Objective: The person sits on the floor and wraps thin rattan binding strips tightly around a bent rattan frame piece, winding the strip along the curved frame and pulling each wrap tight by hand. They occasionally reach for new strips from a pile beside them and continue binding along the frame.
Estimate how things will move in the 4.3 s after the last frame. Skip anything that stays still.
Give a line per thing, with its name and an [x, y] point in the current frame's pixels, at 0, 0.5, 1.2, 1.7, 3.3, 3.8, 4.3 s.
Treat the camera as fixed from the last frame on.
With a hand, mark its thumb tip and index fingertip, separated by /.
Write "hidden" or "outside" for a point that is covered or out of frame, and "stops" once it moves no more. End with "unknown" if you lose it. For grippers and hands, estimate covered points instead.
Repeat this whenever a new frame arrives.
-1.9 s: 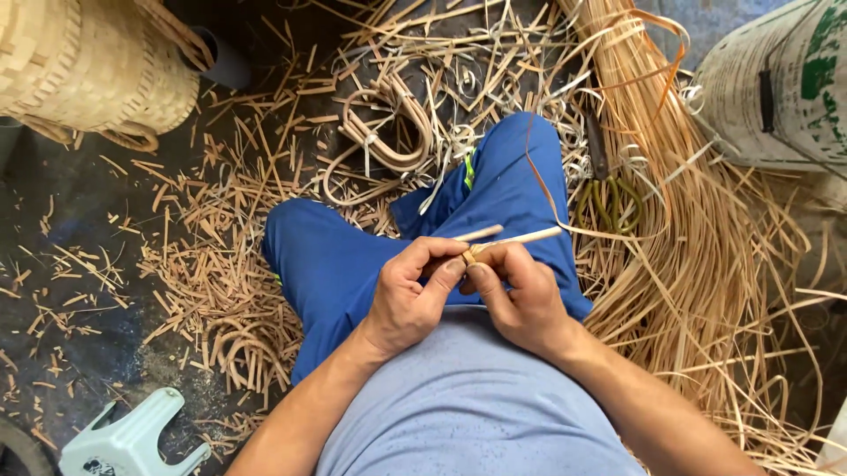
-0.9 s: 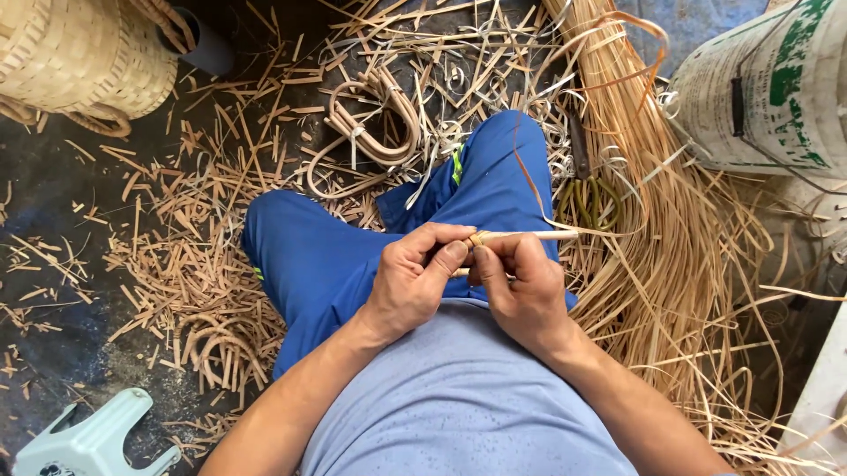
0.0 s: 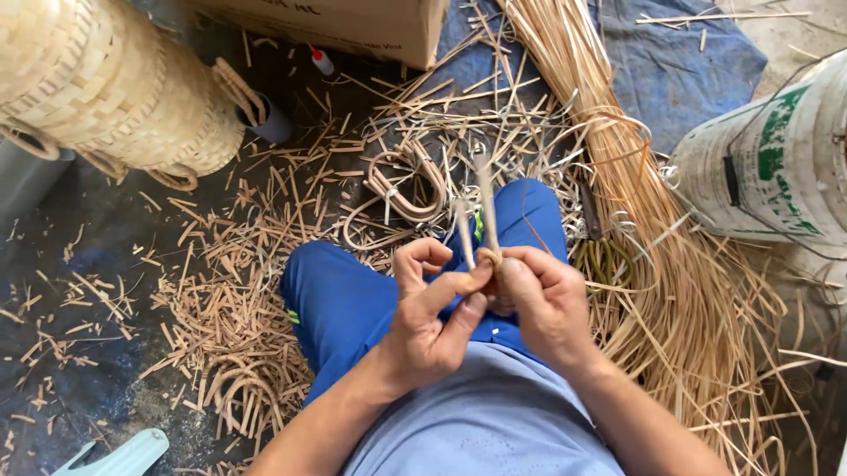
wrapped U-shaped rattan handle: [486, 259] [438, 351] [444, 367] [462, 343] hidden hidden hidden
left hand: [479, 298]/[483, 275] [416, 355]/[429, 341] [430, 365]/[443, 359] [427, 328]/[442, 323] [452, 300]/[462, 291] unknown
right hand: [508, 267]/[487, 267] [446, 331]/[439, 365] [464, 374]/[485, 352] [476, 332]/[496, 332] unknown

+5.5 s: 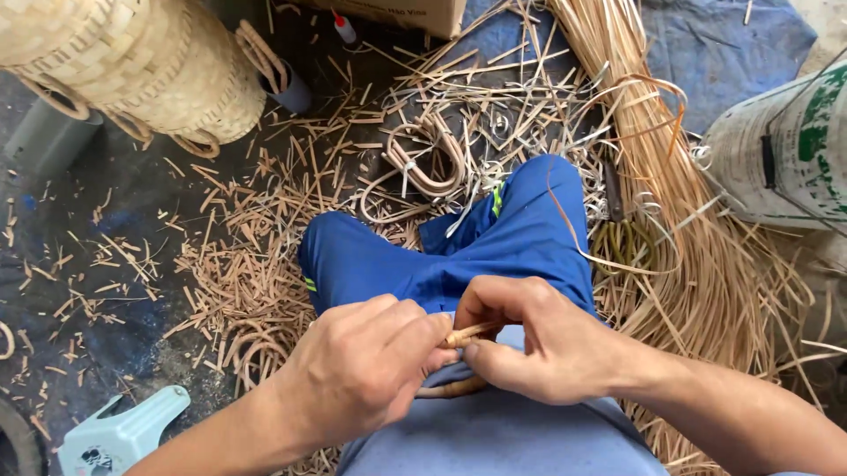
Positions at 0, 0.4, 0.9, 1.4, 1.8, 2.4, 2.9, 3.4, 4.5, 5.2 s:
wrapped U-shaped rattan handle: [461, 354] [471, 359] [457, 404] [398, 249] [439, 223] [374, 214] [425, 226] [433, 234] [215, 342] hidden
long thin rattan binding strip: [609, 263] [609, 263] [609, 263] [609, 263] [609, 263] [609, 263] [609, 263] [609, 263] [609, 263] [495, 243]
large scissors with olive-yellow handles: [615, 219] [615, 219] [615, 219] [615, 219] [603, 230] [671, 381] [520, 243] [496, 246] hidden hidden
left hand: [445, 353]/[440, 329] [456, 364]/[454, 340] [425, 421]/[435, 410] [379, 288]/[380, 258] [424, 256]/[422, 218] [375, 244]/[370, 227] [413, 255]/[366, 206] [417, 269]/[343, 207] [210, 352]/[190, 347] [489, 256]/[489, 245]
right hand: [476, 354]/[466, 339] [489, 355]/[489, 350] [512, 462]/[556, 440] [599, 295]/[603, 303] [599, 267]/[615, 259] [679, 400]/[679, 400] [533, 275]/[545, 222] [511, 263]/[524, 229] [650, 350]/[647, 339] [504, 261]/[507, 255]

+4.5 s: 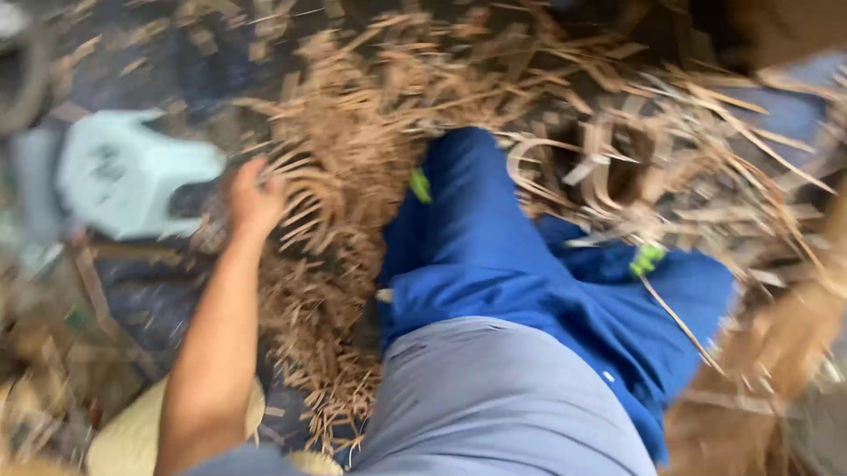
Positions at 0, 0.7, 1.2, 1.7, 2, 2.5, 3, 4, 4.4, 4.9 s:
long thin rattan binding strip: [695, 344] [678, 325] outside [625, 269] [696, 303] [805, 406] outside outside outside [773, 408]
left hand: [275, 178]/[261, 159] [611, 316]/[612, 303] [714, 190]/[728, 188] [592, 58]/[592, 61] [615, 152]/[620, 142] [637, 295]/[652, 290] [770, 431]/[802, 372] [658, 168]/[671, 168] [657, 227]/[651, 223] [539, 256]/[534, 246]
right hand: [619, 457]/[623, 447] [623, 333]/[631, 330] [656, 446]/[656, 446] outside outside/[772, 473] [752, 325]/[770, 305] outside [826, 451]/outside [684, 414]/[702, 385] [680, 400]/[673, 388]

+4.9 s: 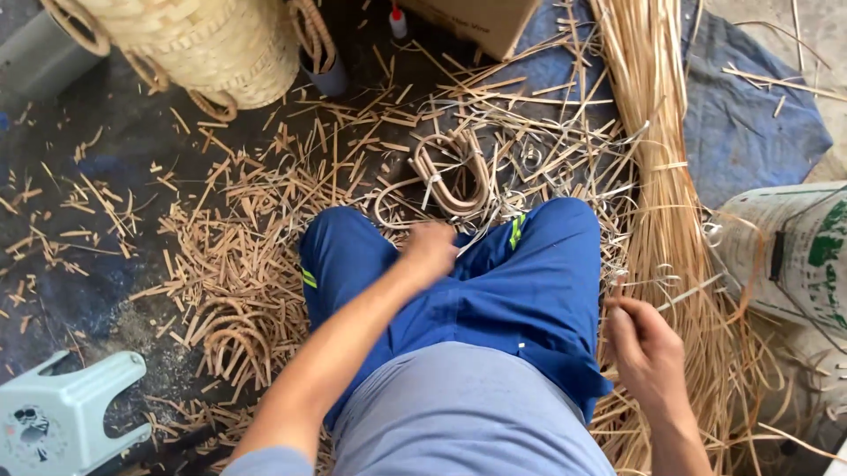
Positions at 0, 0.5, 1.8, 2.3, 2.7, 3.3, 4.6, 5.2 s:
bare U-shaped rattan piece: [379, 208] [409, 196] [567, 246] [527, 262] [586, 273] [604, 299] [626, 301] [619, 302]
long thin rattan binding strip: [635, 282] [617, 314] [742, 306] [686, 307] [751, 327] [713, 310] [693, 310] [711, 328]
left hand: [455, 253]/[447, 247] [406, 205]/[396, 195] [489, 255]/[494, 234] [492, 261]/[489, 218] [496, 291]/[513, 280] [516, 326]/[515, 300] [517, 334]/[530, 315] [517, 329]/[518, 314]
right hand: [610, 315]/[602, 307] [611, 335]/[609, 324] [579, 299]/[577, 282] [540, 335]/[540, 324] [628, 311]/[621, 288] [565, 315]/[561, 303] [544, 336]/[534, 320] [572, 335]/[558, 323]

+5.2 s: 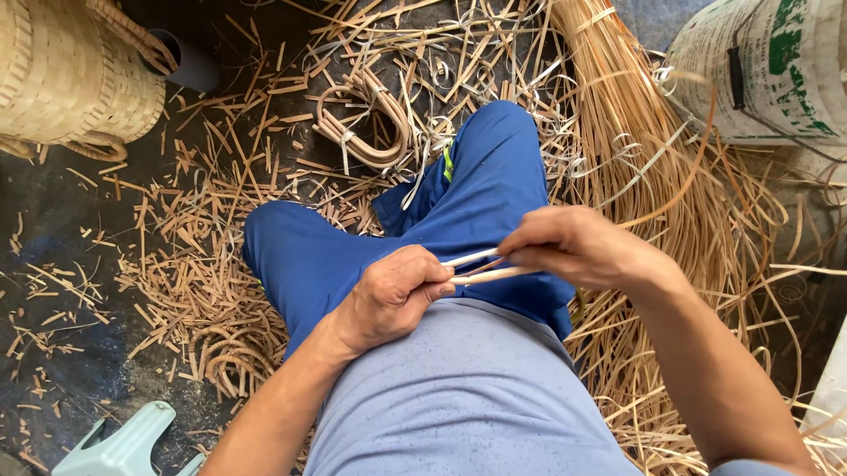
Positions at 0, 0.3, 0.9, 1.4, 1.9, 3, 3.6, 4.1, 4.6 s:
bare U-shaped rattan piece: [457, 275] [463, 247] [465, 252] [464, 253] [458, 248] [480, 262] [455, 250] [444, 247] [453, 254]
long thin rattan binding strip: [648, 214] [630, 216] [510, 266] [477, 267] [464, 264] [542, 233] [536, 204] [465, 283] [439, 228]
left hand: [451, 289]/[445, 275] [456, 254]/[447, 245] [456, 259]/[449, 252] [459, 257]/[452, 251] [452, 250]/[451, 249] [462, 268]/[468, 260] [447, 242]/[455, 238] [441, 236]/[451, 234] [453, 249]/[462, 245]
right hand: [517, 269]/[500, 261] [532, 249]/[529, 242] [520, 277]/[526, 277] [477, 278]/[474, 286] [466, 276]/[465, 285] [464, 236]/[491, 246] [605, 182]/[606, 175] [488, 309]/[480, 297] [466, 278]/[452, 260]

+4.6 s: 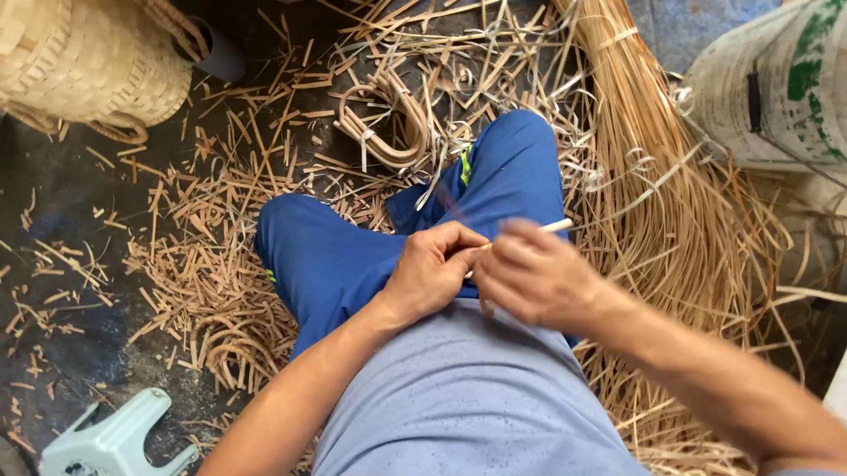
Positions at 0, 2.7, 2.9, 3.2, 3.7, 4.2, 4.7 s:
bare U-shaped rattan piece: [476, 254] hidden [483, 226] [447, 259] [473, 281] [471, 281] [489, 276]
long thin rattan binding strip: [466, 227] hidden [509, 248] [688, 215] [589, 264] [500, 297] [497, 283]

